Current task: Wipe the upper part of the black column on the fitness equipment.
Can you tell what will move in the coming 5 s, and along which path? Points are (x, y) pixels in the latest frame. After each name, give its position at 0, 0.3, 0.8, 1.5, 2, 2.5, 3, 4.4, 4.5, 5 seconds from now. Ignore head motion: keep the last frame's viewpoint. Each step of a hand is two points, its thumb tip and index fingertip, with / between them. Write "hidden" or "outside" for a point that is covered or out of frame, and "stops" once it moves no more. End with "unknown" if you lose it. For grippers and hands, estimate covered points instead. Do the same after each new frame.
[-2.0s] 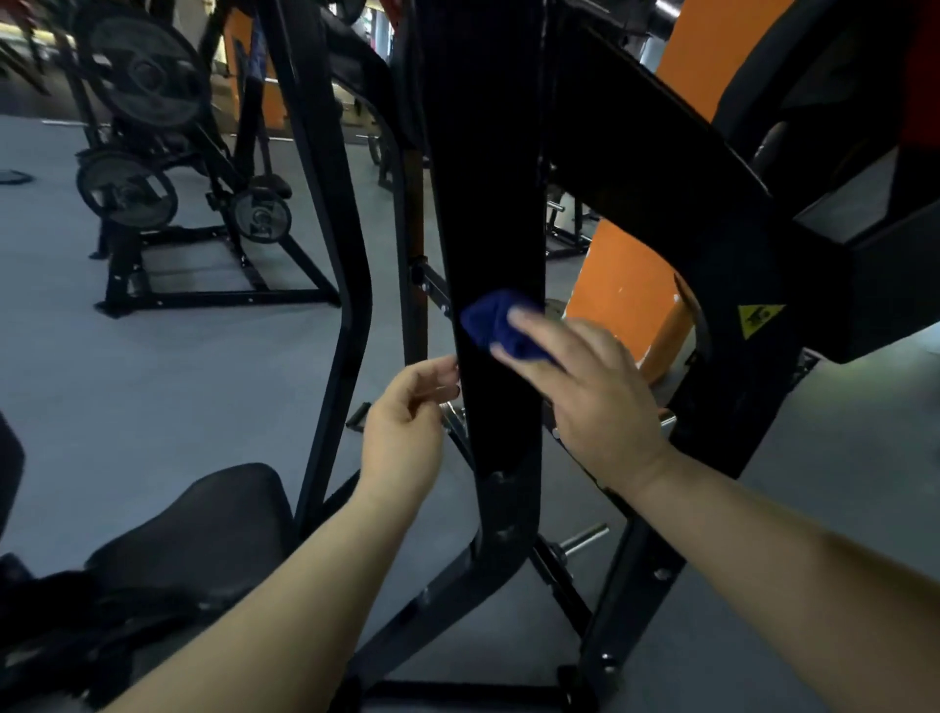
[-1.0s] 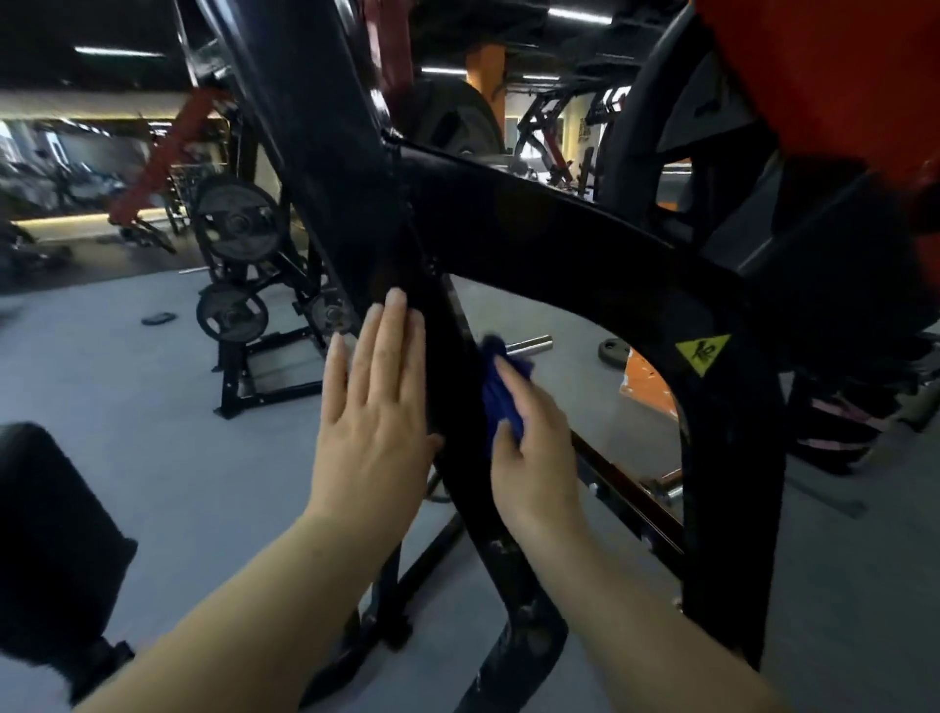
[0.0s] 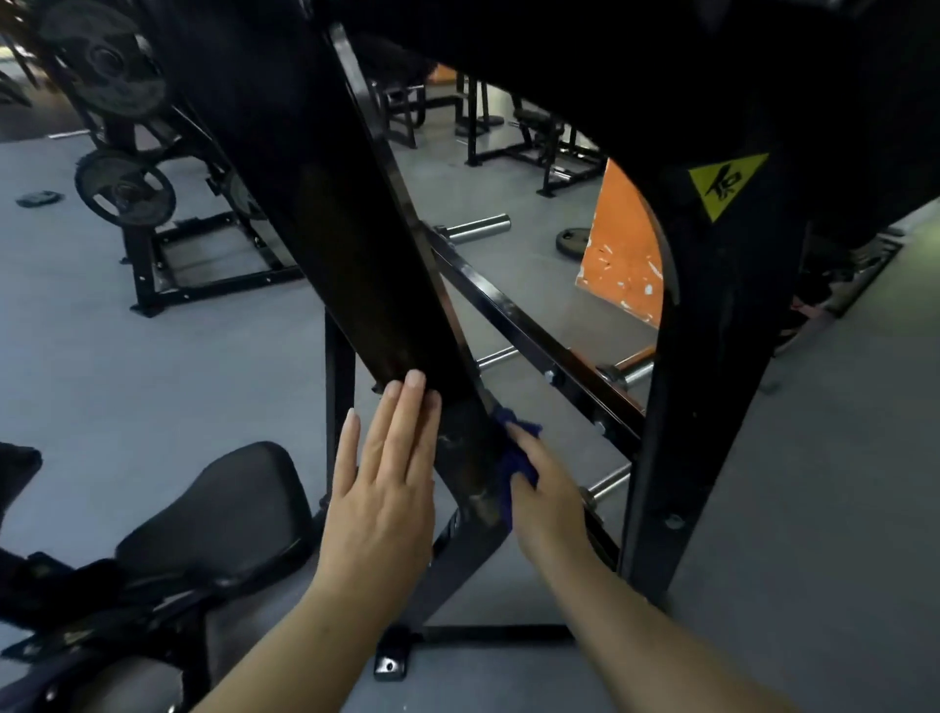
blue cleaning cloth: (513, 459) (522, 494) (506, 441) (470, 486) (407, 425) (194, 17) outside outside outside outside
left hand: (416, 484)/(419, 392) (426, 492)/(426, 403) (408, 477)/(418, 403) (367, 478)/(382, 397) (326, 398)/(324, 312) (105, 152)/outside outside outside outside (128, 46)/outside
right hand: (518, 471)/(504, 416) (526, 497)/(515, 447) (508, 456)/(501, 401) (500, 511)/(474, 508) (449, 437)/(417, 437) (325, 116)/(203, 45) outside outside outside (249, 1)/outside

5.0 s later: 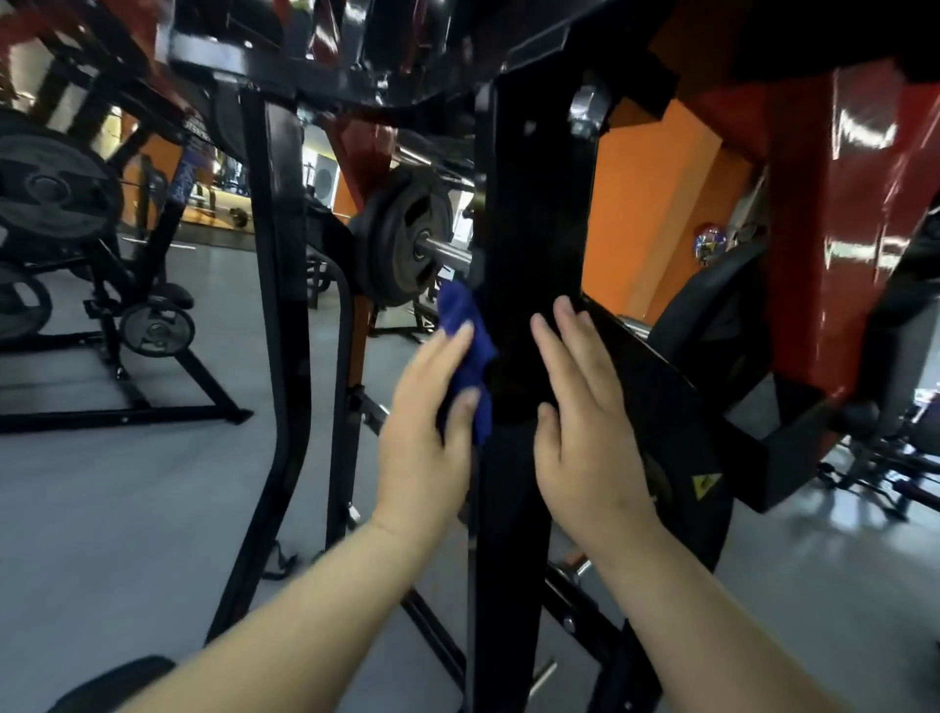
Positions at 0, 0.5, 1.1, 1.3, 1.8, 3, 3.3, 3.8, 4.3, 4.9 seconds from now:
blue cleaning cloth: (467, 350) (463, 452) (462, 620) (463, 634) outside (517, 695) (558, 570) (597, 484) (573, 474) (548, 534)
left hand: (465, 394)/(462, 326) (464, 505)/(461, 447) (459, 654)/(454, 596) (470, 678)/(462, 623) outside/(458, 695) outside/(516, 710) (533, 604)/(546, 580) (582, 498)/(587, 478) (585, 457)/(609, 422) (510, 592)/(525, 503)
right hand: (553, 399)/(538, 314) (538, 537)/(522, 463) (538, 633)/(519, 569) (546, 646)/(518, 595) (557, 668)/(522, 629) (592, 711)/(571, 670) (618, 682)/(602, 646) (631, 567)/(620, 538) (565, 444)/(542, 418) (546, 578)/(548, 527)

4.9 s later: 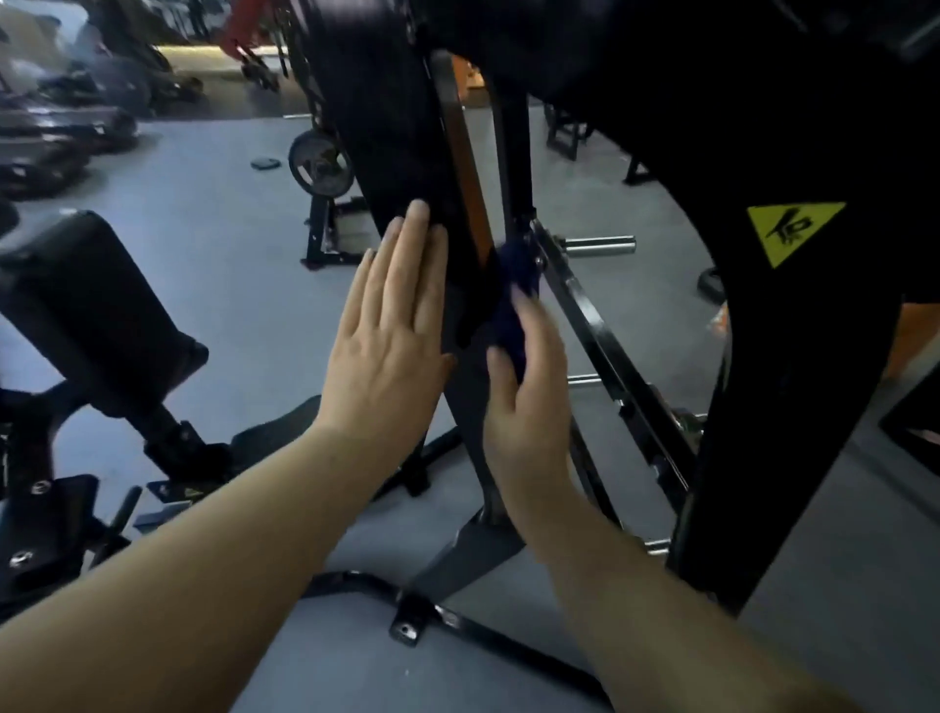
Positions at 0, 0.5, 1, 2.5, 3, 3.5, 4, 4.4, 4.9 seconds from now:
blue cleaning cloth: (513, 301) (543, 481) (537, 513) outside (731, 130) (801, 218) (781, 284) (781, 364) (789, 531)
left hand: (442, 350)/(423, 230) (458, 476)/(476, 395) (469, 486)/(496, 419) (374, 78)/outside (451, 144)/outside (638, 292)/(711, 181) (647, 332)/(727, 236) (689, 423)/(746, 333) (776, 522)/(819, 425)
right hand: (497, 350)/(515, 294) (535, 500)/(554, 457) (543, 509)/(554, 472) (687, 92)/(567, 1) (756, 308)/(707, 138) (835, 335)/(802, 235) (860, 358)/(772, 315) (813, 425)/(751, 388) (830, 578)/(799, 530)

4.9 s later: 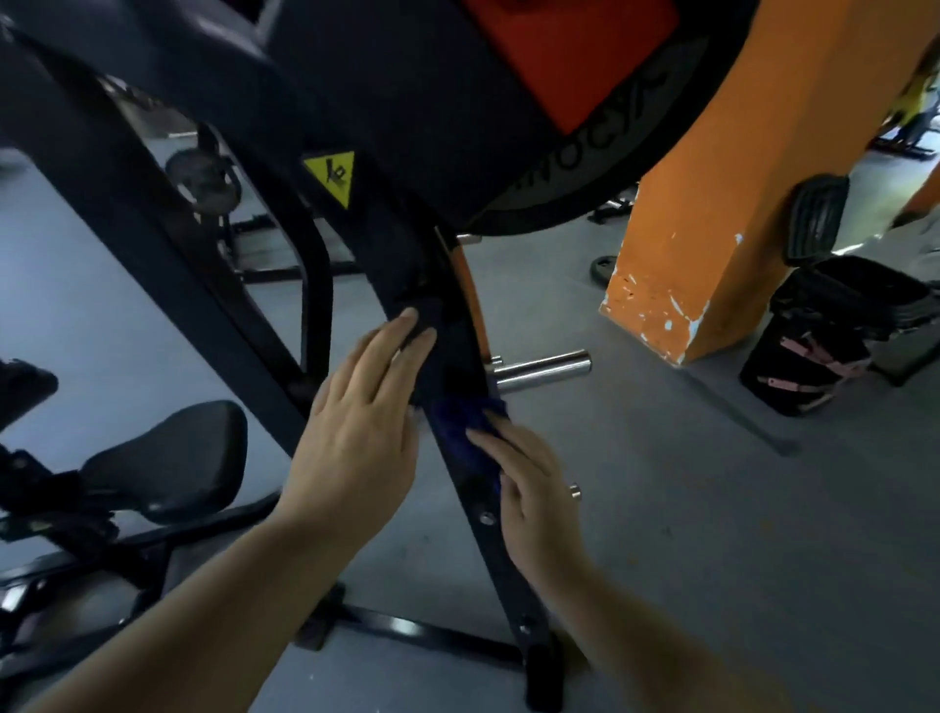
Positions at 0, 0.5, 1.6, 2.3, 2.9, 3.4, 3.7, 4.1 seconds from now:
blue cleaning cloth: (467, 426) (497, 405) (498, 411) (471, 421) (506, 507) (505, 551) (489, 546) (468, 501)
left hand: (404, 407)/(422, 327) (425, 395)/(442, 312) (417, 473)/(446, 420) (397, 479)/(417, 413) (455, 540)/(453, 487) (460, 504)/(467, 482) (458, 482)/(484, 483) (459, 488)/(482, 499)
right hand: (499, 458)/(472, 424) (502, 423)/(505, 353) (488, 454)/(503, 393) (500, 462)/(466, 433) (492, 536)/(463, 533) (507, 572)/(493, 550) (494, 559)/(475, 541) (496, 529)/(470, 497)

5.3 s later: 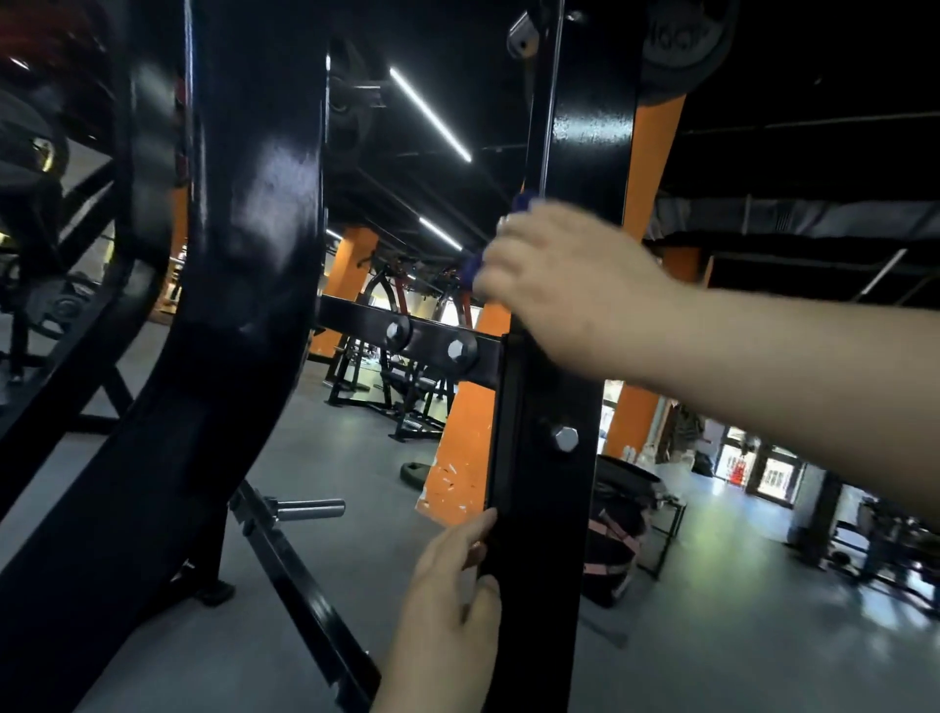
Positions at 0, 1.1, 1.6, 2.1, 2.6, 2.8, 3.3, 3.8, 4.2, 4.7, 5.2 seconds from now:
blue cleaning cloth: (496, 243) (476, 551) outside (536, 653) (580, 582) (579, 712) outside outside outside outside outside
left hand: (479, 579)/(507, 510) outside outside outside/(518, 677) outside/(524, 641) outside/(529, 650) outside outside outside outside outside
right hand: (518, 294)/(465, 275) (461, 604)/(460, 572) outside (563, 691)/(544, 642) (583, 622)/(592, 556) (579, 711)/(584, 648) outside outside outside outside outside

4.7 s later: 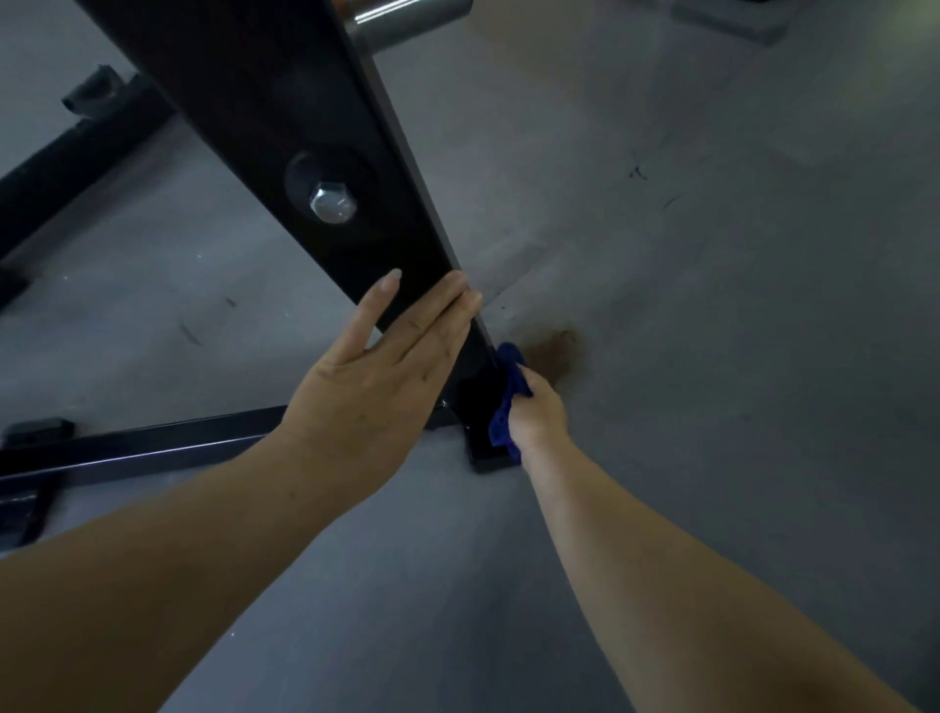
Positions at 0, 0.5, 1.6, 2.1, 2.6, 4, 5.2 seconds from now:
blue cleaning cloth: (507, 400) (506, 346) (539, 440) (506, 404) (461, 355) hidden (302, 241)
left hand: (426, 375)/(472, 292) (425, 386)/(494, 327) (375, 422)/(416, 353) (359, 418)/(402, 357) (317, 395)/(368, 316) (168, 230)/(153, 86) (332, 377)/(347, 332)
right hand: (517, 392)/(505, 369) (525, 362)/(497, 345) (528, 470)/(509, 454) unknown

